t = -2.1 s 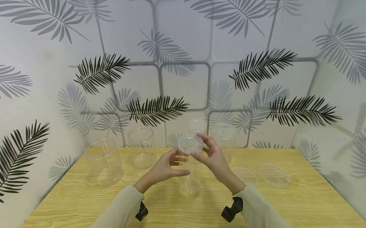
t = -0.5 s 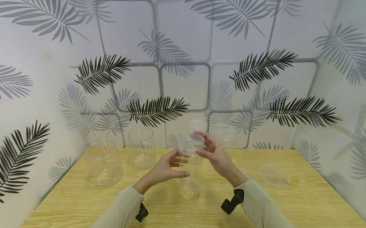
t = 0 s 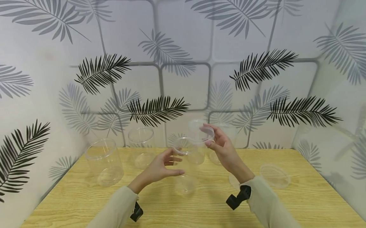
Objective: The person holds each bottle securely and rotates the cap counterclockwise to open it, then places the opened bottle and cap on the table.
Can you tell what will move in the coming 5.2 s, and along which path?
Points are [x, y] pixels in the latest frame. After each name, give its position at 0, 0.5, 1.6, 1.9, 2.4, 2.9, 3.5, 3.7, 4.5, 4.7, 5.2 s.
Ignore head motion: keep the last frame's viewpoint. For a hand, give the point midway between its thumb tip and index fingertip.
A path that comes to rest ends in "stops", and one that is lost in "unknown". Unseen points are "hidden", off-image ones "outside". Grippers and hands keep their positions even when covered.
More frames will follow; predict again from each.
tall clear plastic bottle: [185, 168] [169, 166] [139, 164] stops
small translucent screw cap: [203, 135] [214, 139] [217, 165] [217, 172] [217, 177] stops
left hand: [183, 160] [169, 159] [141, 154] [140, 155] [140, 156] [140, 156] [138, 147] [138, 143] [151, 131] [159, 132] [177, 136]
right hand: [203, 132] [212, 134] [211, 160] [211, 165] [212, 171] [212, 171] [212, 163] [212, 159] [211, 135] [211, 129] [208, 124]

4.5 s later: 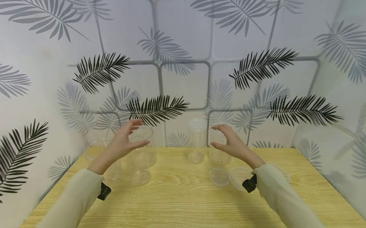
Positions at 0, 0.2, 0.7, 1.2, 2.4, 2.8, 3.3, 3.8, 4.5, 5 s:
tall clear plastic bottle: [197, 144] [197, 144] [197, 144] [197, 144] [196, 144] [196, 144] [196, 145] [195, 148] [193, 161] [193, 164]
small translucent screw cap: [197, 124] [197, 124] [197, 124] [197, 124] [197, 124] [197, 125] [198, 125] [196, 126] [194, 136] [194, 139]
left hand: [150, 130] [158, 132] [176, 135] [187, 135] [194, 136] [194, 136] [194, 137] [194, 138] [194, 149] [194, 152]
right hand: [210, 134] [211, 128] [208, 124] [202, 123] [199, 124] [199, 124] [200, 124] [199, 126] [198, 134] [196, 136]

